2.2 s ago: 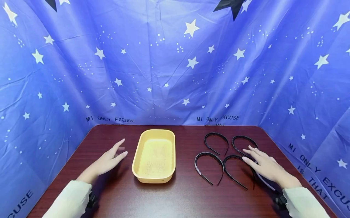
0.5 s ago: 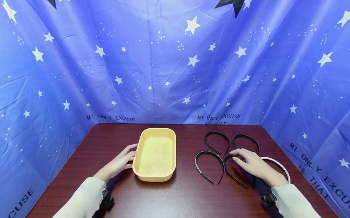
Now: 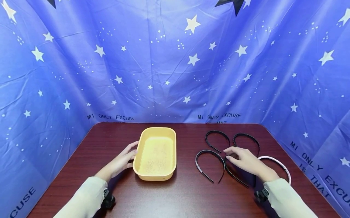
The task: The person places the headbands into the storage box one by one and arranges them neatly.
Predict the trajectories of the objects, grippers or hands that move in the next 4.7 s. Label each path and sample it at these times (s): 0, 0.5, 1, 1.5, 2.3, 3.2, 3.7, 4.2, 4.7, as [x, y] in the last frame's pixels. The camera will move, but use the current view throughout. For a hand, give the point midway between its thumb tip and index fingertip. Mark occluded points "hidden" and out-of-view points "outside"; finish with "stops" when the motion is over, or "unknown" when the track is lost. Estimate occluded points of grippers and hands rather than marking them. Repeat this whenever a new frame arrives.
black toothed headband with pale label: [211, 165] [211, 165] [210, 164] [210, 164] [206, 160] [191, 155] [177, 152] [167, 153] [160, 151]
right hand: [228, 156] [223, 155] [221, 157] [220, 156] [215, 150] [200, 145] [187, 143] [177, 142] [170, 140]

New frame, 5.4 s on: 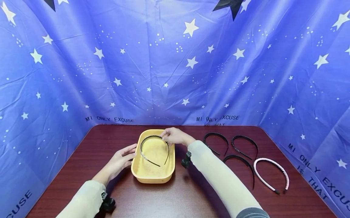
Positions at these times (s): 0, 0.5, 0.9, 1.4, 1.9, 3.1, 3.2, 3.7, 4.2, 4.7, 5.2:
right hand: [164, 139] [163, 142] [162, 144] [163, 144] [162, 144] [163, 141] [163, 141] [166, 143] [170, 144] [177, 144] [187, 144]

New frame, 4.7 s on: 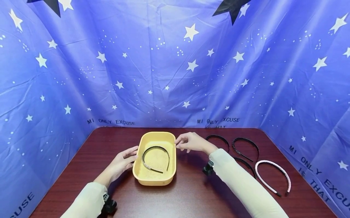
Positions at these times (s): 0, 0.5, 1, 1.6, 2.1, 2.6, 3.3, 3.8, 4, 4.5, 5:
right hand: [178, 146] [188, 146] [198, 148] [214, 151] [227, 153] [239, 154] [248, 159] stops

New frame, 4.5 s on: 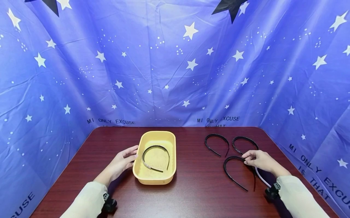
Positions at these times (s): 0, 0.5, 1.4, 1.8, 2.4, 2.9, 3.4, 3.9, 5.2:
black toothed headband: [240, 171] [240, 170] [238, 168] [237, 167] [231, 165] [224, 162] [218, 160] [212, 159] [194, 156]
right hand: [247, 162] [247, 159] [247, 158] [245, 157] [240, 154] [233, 151] [227, 149] [221, 148] [202, 144]

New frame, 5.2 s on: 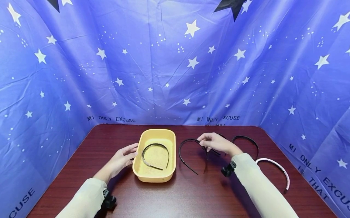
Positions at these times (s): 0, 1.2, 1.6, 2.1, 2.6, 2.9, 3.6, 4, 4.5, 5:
black toothed headband: [194, 154] [173, 151] [165, 151] [160, 152] [157, 150] [156, 151] [155, 152] stops
right hand: [202, 143] [181, 139] [174, 139] [168, 140] [164, 139] [164, 139] [163, 141] stops

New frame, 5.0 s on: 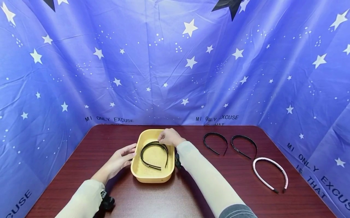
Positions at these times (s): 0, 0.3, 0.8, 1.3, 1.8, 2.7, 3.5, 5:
right hand: [161, 143] [161, 142] [160, 141] [160, 139] [159, 140] [165, 140] [178, 142] [212, 141]

